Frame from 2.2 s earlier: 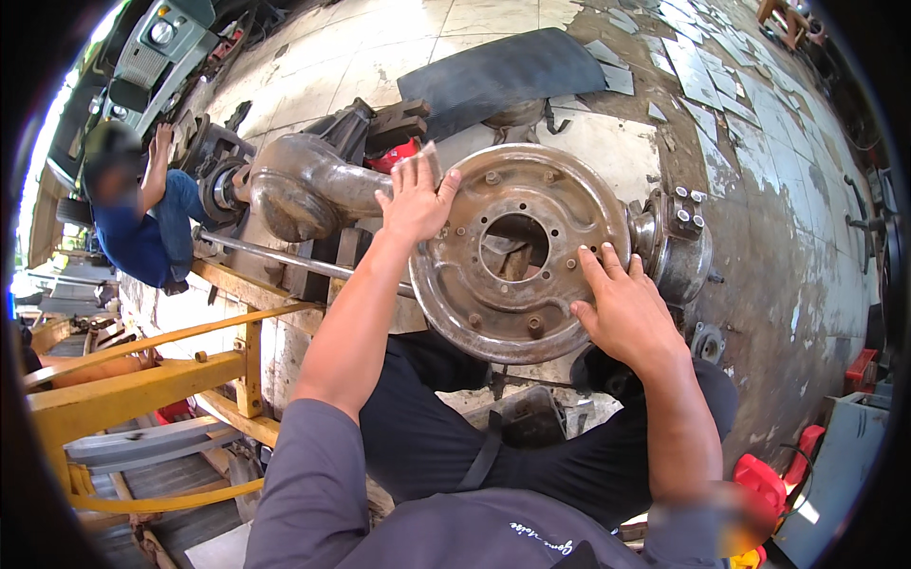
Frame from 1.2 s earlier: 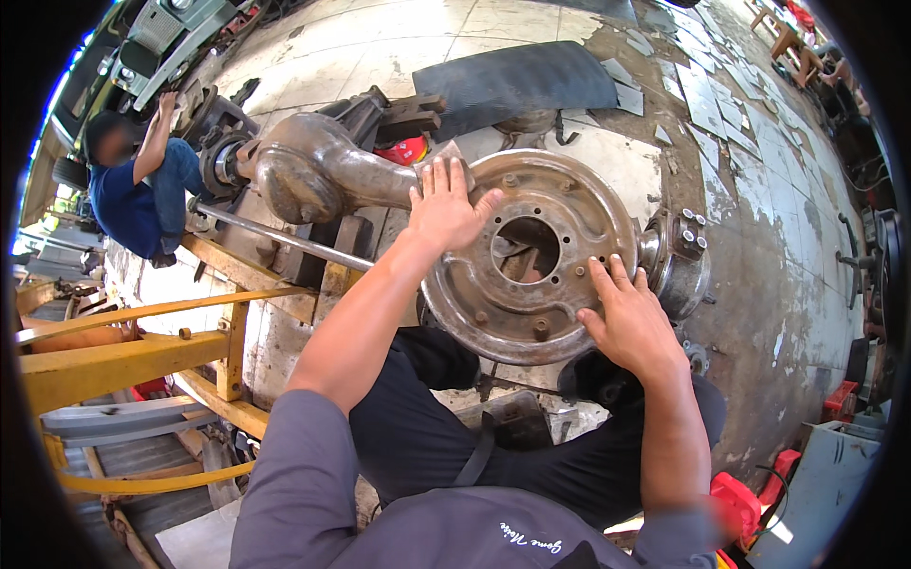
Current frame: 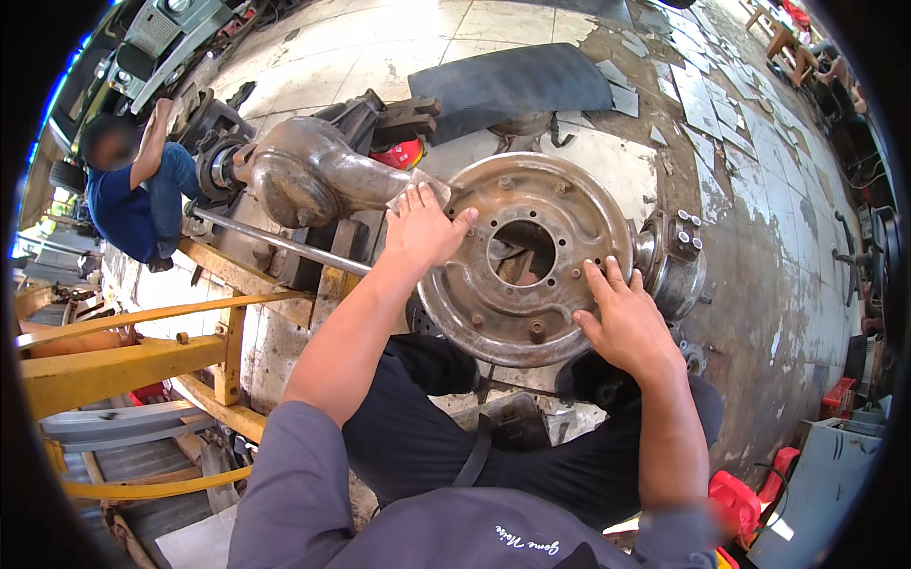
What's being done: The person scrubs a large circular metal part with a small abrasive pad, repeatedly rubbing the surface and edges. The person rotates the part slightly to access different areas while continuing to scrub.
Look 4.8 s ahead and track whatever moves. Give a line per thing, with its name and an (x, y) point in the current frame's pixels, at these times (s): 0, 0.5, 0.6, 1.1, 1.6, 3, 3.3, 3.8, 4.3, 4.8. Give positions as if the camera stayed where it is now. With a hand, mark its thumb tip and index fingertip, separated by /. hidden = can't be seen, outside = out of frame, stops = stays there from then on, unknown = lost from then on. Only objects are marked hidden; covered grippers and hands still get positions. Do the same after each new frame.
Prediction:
right hand: (581, 314)/(594, 263) (581, 313)/(594, 263) (581, 313)/(594, 262) (571, 316)/(586, 264) (556, 312)/(574, 260) unknown

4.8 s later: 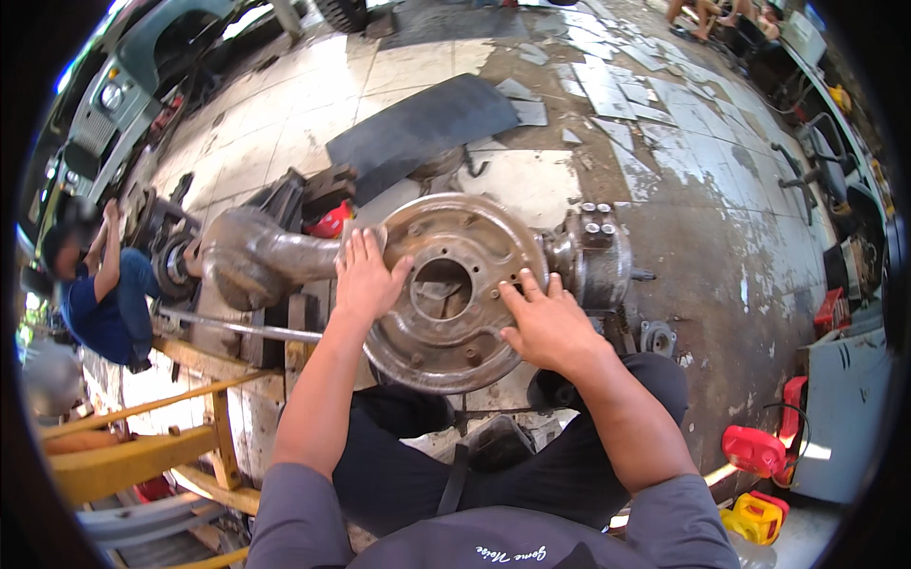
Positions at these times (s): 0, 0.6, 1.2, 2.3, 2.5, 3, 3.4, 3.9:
small brown abrasive pad: (364, 243) (370, 246) (368, 243) hidden hidden (384, 231) (384, 226) (380, 237)

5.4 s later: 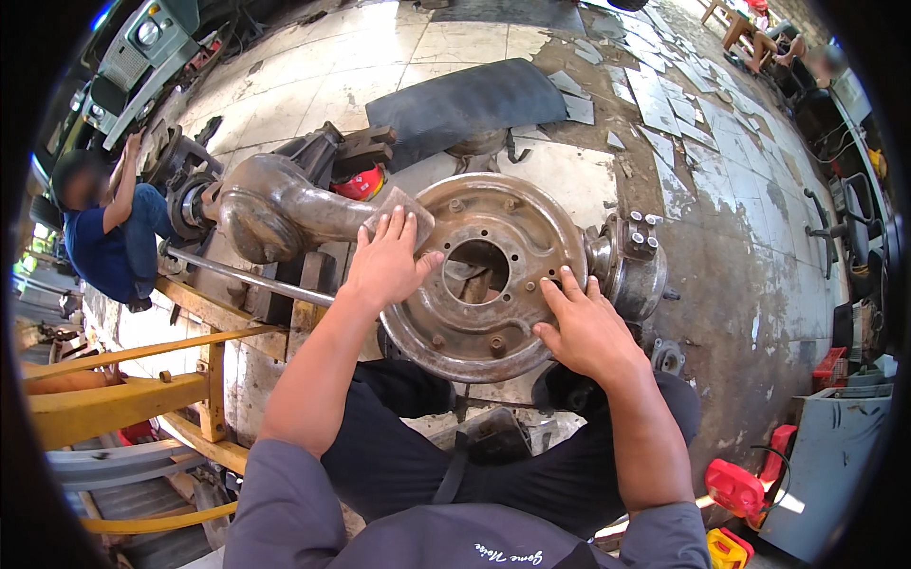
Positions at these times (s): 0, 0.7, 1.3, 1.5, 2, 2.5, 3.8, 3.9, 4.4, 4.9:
small brown abrasive pad: (400, 218) (399, 196) (420, 196) (421, 200) (421, 201) (414, 206) (418, 200) (409, 201) (409, 200) hidden
left hand: (437, 254)/(406, 210) (438, 223)/(418, 189) (440, 224)/(431, 191) (449, 230)/(435, 197) (443, 224)/(427, 191) (440, 229)/(423, 196) (450, 226)/(423, 191) (444, 218)/(414, 185) (441, 217)/(415, 187) unknown

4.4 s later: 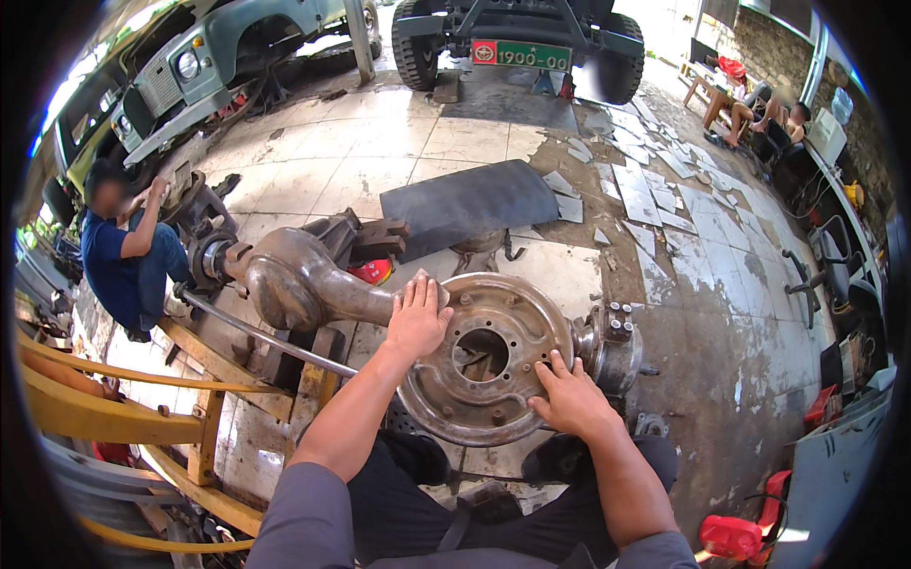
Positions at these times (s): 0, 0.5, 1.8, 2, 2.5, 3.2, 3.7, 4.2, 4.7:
small brown abrasive pad: (423, 292) hidden (425, 326) (439, 340) (437, 323) (433, 324) (442, 325) (456, 332) (460, 330)

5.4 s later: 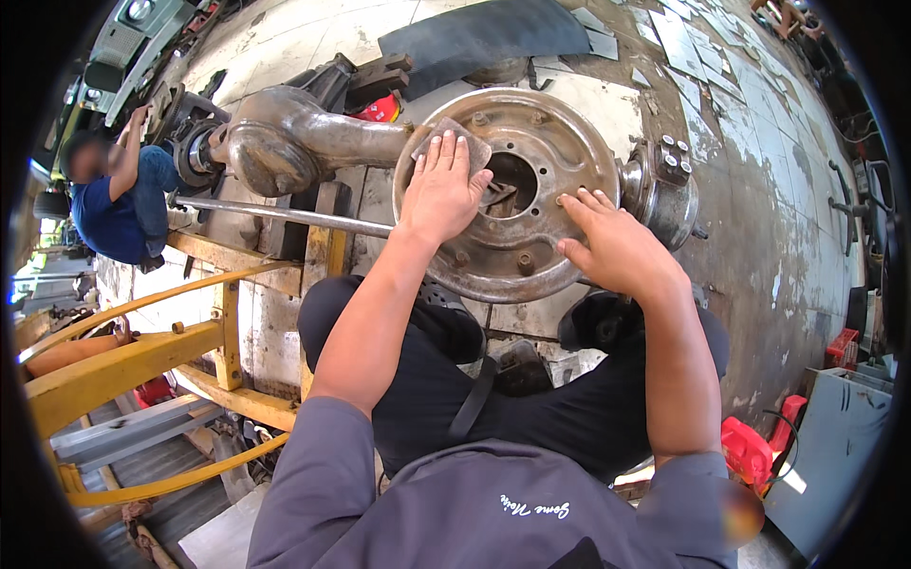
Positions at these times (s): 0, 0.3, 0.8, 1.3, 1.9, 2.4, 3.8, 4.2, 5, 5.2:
small brown abrasive pad: (453, 151) (442, 161) (470, 206) (468, 212) (459, 201) (455, 205) (438, 199) (495, 219) (524, 209) (544, 198)
left hand: (487, 171)/(457, 138) (479, 190)/(455, 156) (488, 239)/(466, 196) (501, 260)/(474, 204) (513, 273)/(479, 207) (502, 256)/(465, 203) (479, 232)/(437, 197) (516, 280)/(493, 224) (529, 267)/(529, 221) (550, 255)/(553, 214)
right hand: (567, 242)/(572, 199) (586, 213)/(589, 174) (602, 199)/(605, 166) (602, 208)/(605, 175) (596, 212)/(602, 177) (594, 217)/(600, 178) (593, 216)/(598, 180) (592, 217)/(597, 180) (583, 214)/(593, 196) (602, 212)/(607, 175)

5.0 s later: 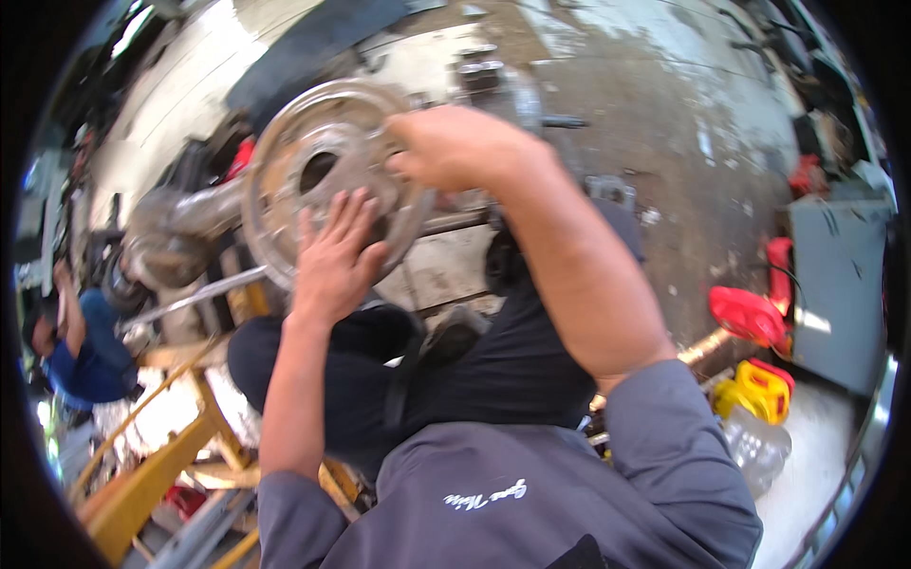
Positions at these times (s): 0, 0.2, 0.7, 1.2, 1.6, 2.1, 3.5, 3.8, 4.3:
small brown abrasive pad: (356, 192) (370, 172) (377, 172) (377, 175) (378, 174) (379, 165) (363, 142) (374, 162) (371, 167)
left hand: (384, 243)/(370, 200) (397, 221)/(389, 182) (417, 219)/(413, 181) (423, 234)/(408, 187) (429, 225)/(409, 183) (435, 212)/(409, 168) (432, 168)/(391, 136) (438, 197)/(401, 160) (438, 195)/(398, 160)
right hand: (401, 168)/(412, 145) (413, 157)/(413, 119) (414, 154)/(415, 117) (415, 146)/(421, 111) (418, 141)/(420, 107) (421, 137)/(425, 103) (424, 136)/(427, 103) (427, 127)/(430, 95) (432, 122)/(434, 99)

